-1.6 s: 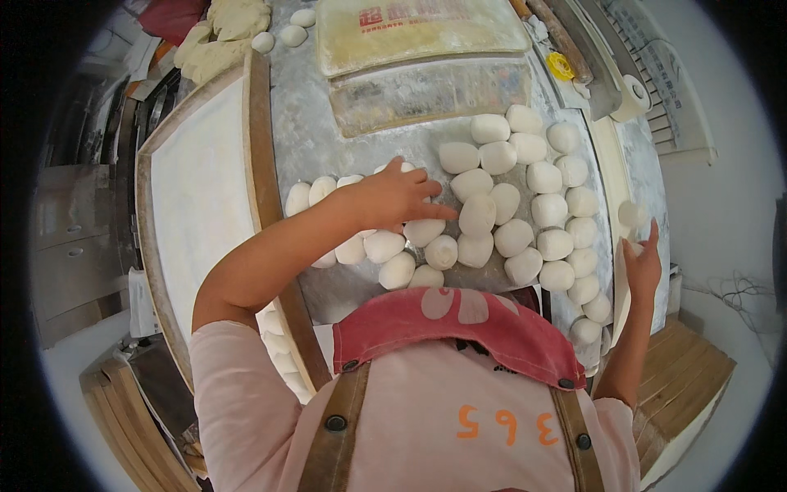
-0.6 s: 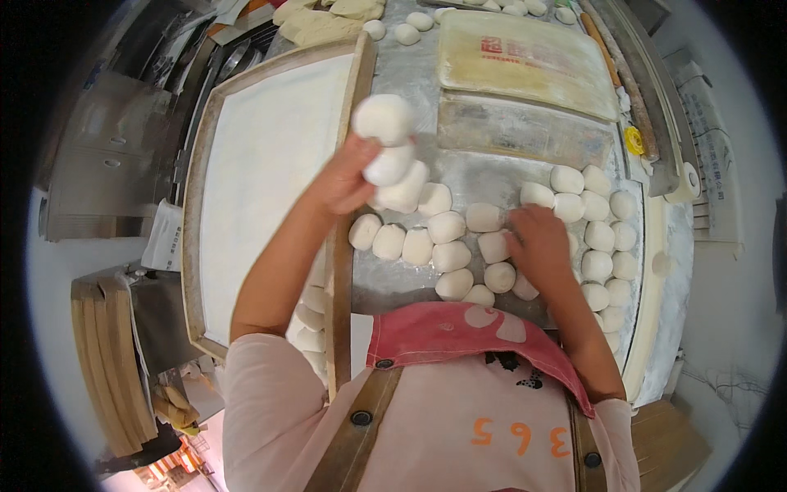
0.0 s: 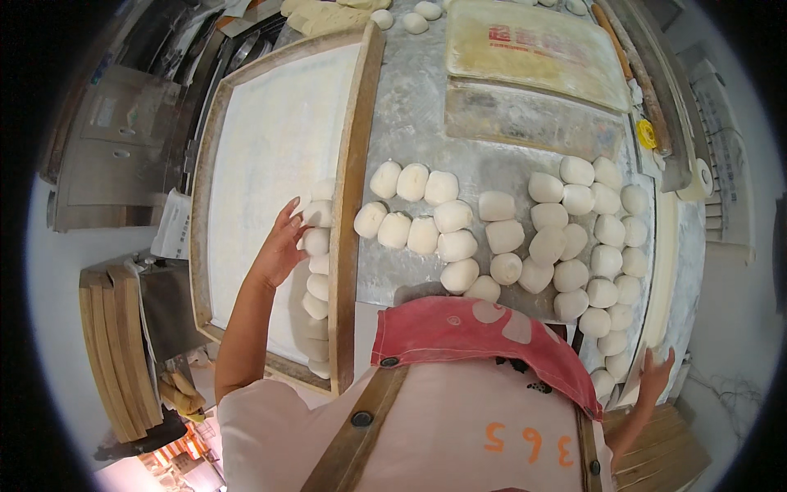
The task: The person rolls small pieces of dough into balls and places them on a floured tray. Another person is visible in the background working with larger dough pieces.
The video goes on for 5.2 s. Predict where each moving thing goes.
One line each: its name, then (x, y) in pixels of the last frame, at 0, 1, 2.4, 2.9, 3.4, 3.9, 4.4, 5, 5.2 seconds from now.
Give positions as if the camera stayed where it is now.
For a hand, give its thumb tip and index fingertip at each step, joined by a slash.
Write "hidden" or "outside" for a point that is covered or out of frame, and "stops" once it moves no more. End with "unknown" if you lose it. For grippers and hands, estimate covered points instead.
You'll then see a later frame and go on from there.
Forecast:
three white dough balls: (318, 218) (328, 185) stops
three white dough balls: (453, 216) (452, 218) (441, 240) (446, 238) (397, 159) (329, 159) (334, 143) stops
white dough ball: hidden hidden hidden hidden hidden (431, 215) (457, 238) stops
pair of white dough balls: hidden (661, 291) (495, 161) stops
pair of white dough balls: hidden hidden (650, 375) (670, 299) (661, 252) (443, 229) hidden hidden hidden
pair of white dough balls: hidden hidden hidden hidden hidden hidden hidden (657, 338) (663, 303)
left hand: (296, 218)/(299, 202) (441, 219)/(471, 218) (418, 245)/(460, 242) (429, 258)/(468, 247) (381, 159)/(408, 131) (328, 130)/(328, 113) (398, 206)/(427, 172) (416, 231)/(457, 199) (424, 233)/(471, 217)
right hand: (650, 351)/(670, 348) (655, 302)/(675, 284) (650, 364)/(661, 371) (662, 305)/(689, 293) (659, 256)/(674, 240) (452, 217)/(444, 199) (652, 376)/(671, 375) (655, 332)/(665, 333) (657, 308)/(681, 294)

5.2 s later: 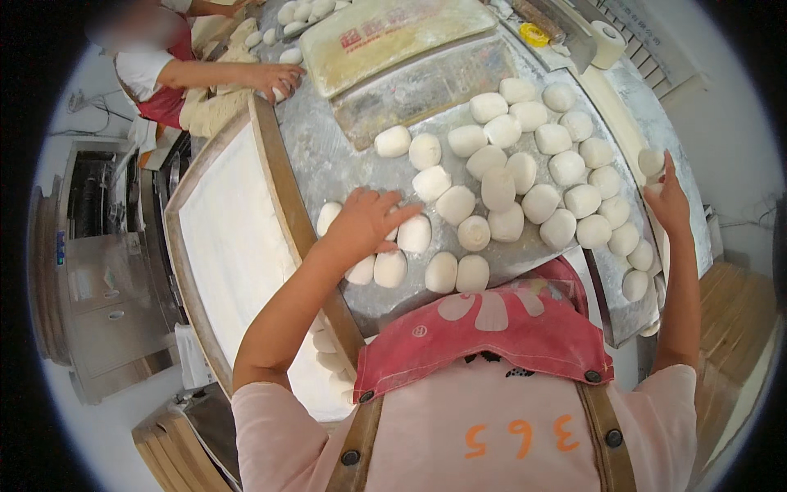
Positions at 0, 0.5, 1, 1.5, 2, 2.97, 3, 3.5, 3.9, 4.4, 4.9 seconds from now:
white dough ball: (414, 232) (343, 74) hidden hidden hidden hidden hidden hidden hidden hidden hidden
three white dough balls: hidden hidden hidden hidden hidden (400, 160) (389, 161) (239, 143) (261, 154) hidden hidden
white dough ball: hidden hidden hidden hidden (395, 144) (395, 144) (395, 144) (395, 144) (395, 144) (400, 142) (419, 159)
pair of white dough balls: (653, 175) (597, 34) hidden hidden hidden hidden hidden hidden hidden hidden hidden
pair of white dough balls: hidden hidden (662, 204) (672, 232) (658, 186) (486, 146) (474, 164) (451, 196) stops
left hand: (389, 246)/(419, 207) (310, 95)/(312, 64) (417, 176)/(422, 141) (403, 169)/(407, 141) (435, 203)/(447, 168) (415, 180)/(409, 148) (404, 168)/(394, 141) (226, 128)/(226, 129) (267, 140)/(251, 139) (404, 155)/(402, 122) (417, 170)/(426, 147)
right hand: (650, 183)/(663, 155) (658, 47)/(643, 25) (657, 209)/(661, 199) (665, 227)/(685, 219) (658, 201)/(673, 180) (506, 153)/(501, 118) (490, 164)/(483, 131) (677, 214)/(700, 192) (681, 251)/(694, 248) (667, 212)/(679, 195) (646, 167)/(654, 148)

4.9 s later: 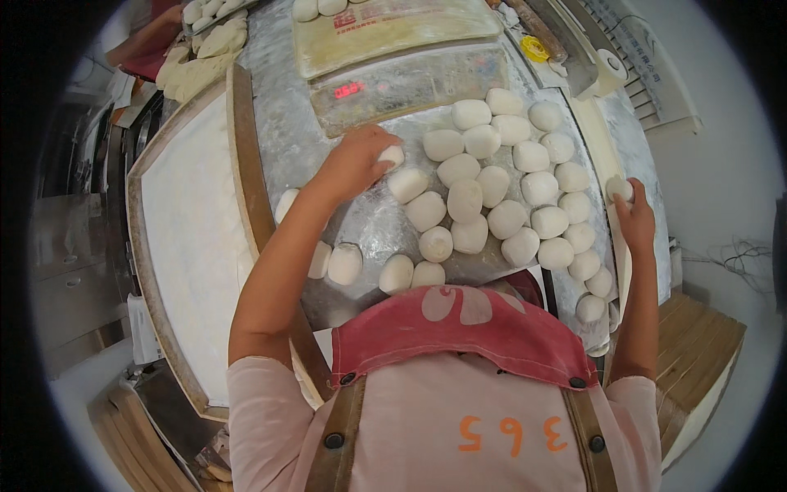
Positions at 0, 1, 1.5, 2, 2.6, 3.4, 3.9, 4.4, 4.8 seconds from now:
white dough ball: (390, 156) (379, 237) hidden hidden hidden hidden hidden hidden hidden
pair of white dough balls: hidden hidden hidden hidden hidden (630, 262) (630, 228) (593, 146) (397, 150)
left hand: (386, 167)/(399, 145) (353, 243)/(370, 228) (336, 92)/(340, 46) (283, 39)/(261, 14) (329, 221)/(307, 186) (392, 176)/(399, 140) (381, 212)/(403, 171) (354, 211)/(364, 172) (399, 232)/(425, 191)
right hand: (619, 197)/(630, 180) (620, 236)/(648, 220) (634, 258)/(643, 251) (610, 131)/(615, 112) (640, 209)/(639, 199) (630, 255)/(635, 252) (627, 238)/(644, 218) (588, 149)/(596, 125) (398, 142)/(391, 120)

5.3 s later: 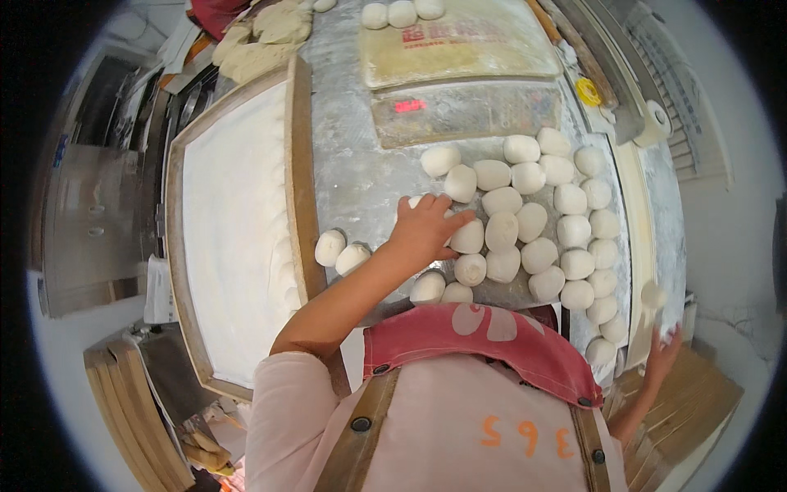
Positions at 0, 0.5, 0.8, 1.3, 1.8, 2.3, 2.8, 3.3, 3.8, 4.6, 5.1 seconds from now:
three white dough balls: (445, 224) (424, 193) (319, 260) (281, 352) (287, 373) stops
three white dough balls: hidden hidden hidden (354, 255) (354, 255) (354, 255) (361, 255) (375, 260) (325, 247) (279, 304) (279, 313)
pair of white dough balls: hidden (655, 264) (641, 200) (494, 184) (444, 226) stops
pair of white dough balls: hidden hidden hidden hidden hidden (656, 279) (655, 296) (651, 239) (475, 201) (402, 256) (398, 253)
left hand: (450, 258)/(473, 216) (433, 207)/(426, 169) (292, 255)/(320, 222) (289, 351)/(263, 349) (314, 338)/(280, 317) (301, 317)/(281, 307) (354, 271)/(372, 232) (389, 283)/(398, 242) (328, 242)/(320, 211) (289, 296)/(268, 265) (406, 296)/(435, 257)
right hand: (658, 331)/(677, 323) (649, 268)/(665, 254) (638, 208)/(652, 180) (493, 185)/(491, 147) (617, 222)/(622, 200) (652, 291)/(666, 281) (652, 292)/(657, 288) (649, 246)/(662, 221) (472, 212)/(467, 174) (666, 322)/(684, 312) (651, 309)/(661, 308)

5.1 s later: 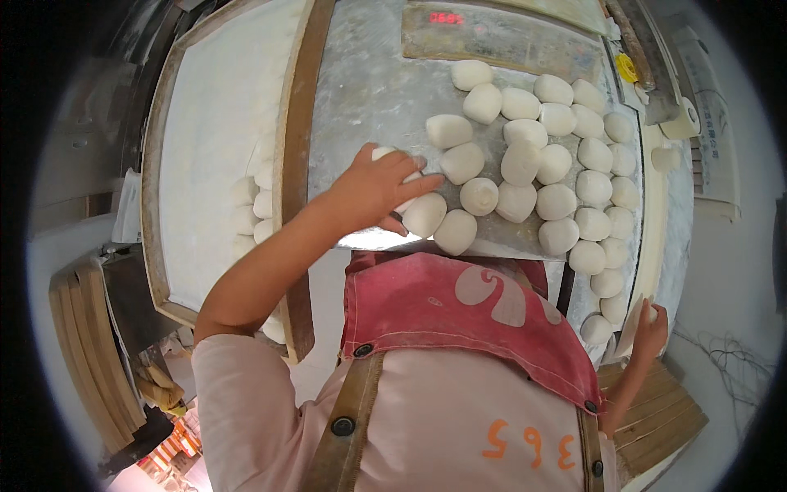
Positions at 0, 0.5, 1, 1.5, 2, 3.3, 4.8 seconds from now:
three white dough balls: hidden hidden hidden hidden (375, 176) (381, 179) (342, 132)
pair of white dough balls: (456, 146) (456, 146) (464, 147) (410, 127) hidden hidden hidden
pair of white dough balls: (651, 314) (658, 229) hidden hidden hidden hidden hidden
pair of white dough balls: hidden hidden hidden hidden (654, 293) (452, 138) (454, 139)
left hand: (396, 224)/(439, 182) (402, 201)/(436, 171) (440, 179)/(490, 159) (398, 143)/(433, 125) (350, 182)/(397, 144) (370, 204)/(405, 156) (347, 117)/(344, 103)
right hand: (646, 303)/(655, 306) (654, 234)/(672, 216) (762, 157)/(750, 117) (658, 303)/(666, 296) (650, 286)/(661, 283) (481, 133)/(480, 102) (651, 213)/(668, 193)

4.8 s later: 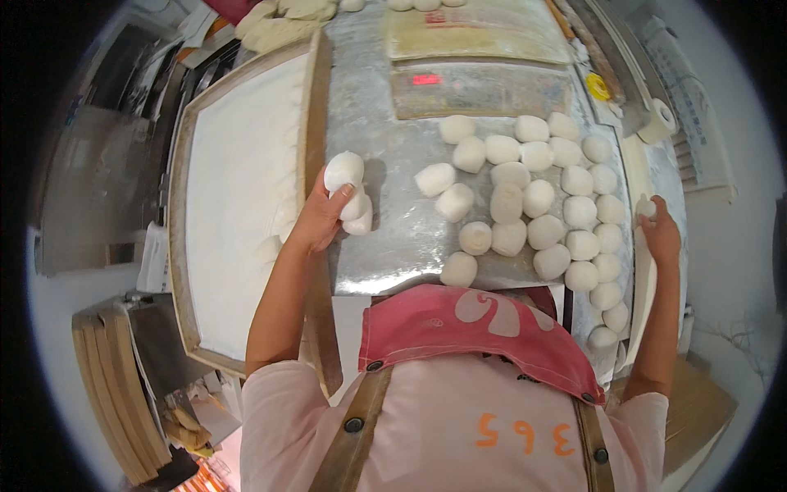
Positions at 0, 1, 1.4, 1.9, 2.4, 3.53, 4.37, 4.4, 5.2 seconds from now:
three white dough balls: (350, 193) (293, 183) (283, 193) (270, 205) stops
three white dough balls: hidden (425, 158) (425, 162) (418, 173) (424, 174) (440, 33) stops
three white dough balls: (427, 4) (427, 4) (427, 4) (427, 4) (427, 4) (430, 1) (377, 3) (364, 11) (252, 131)
pair of white dough balls: hidden hidden hidden (652, 278) (646, 204) (422, 177) stops
pair of white dough balls: hidden hidden hidden hidden hidden (650, 310) (649, 202) (649, 201) (643, 59)
left hand: (353, 182)/(348, 167) (303, 178)/(298, 140) (413, 172)/(444, 153) (421, 205)/(454, 171) (428, 192)/(445, 162) (447, 20)/outside outside outside (242, 110)/(247, 117)
right hand: (642, 218)/(655, 195) (634, 203)/(640, 186) (645, 323)/(663, 317) (648, 271)/(660, 276) (645, 212)/(660, 194) (647, 326)/(665, 328) (640, 227)/(671, 200) (638, 221)/(669, 193) (664, 54)/(655, 49)

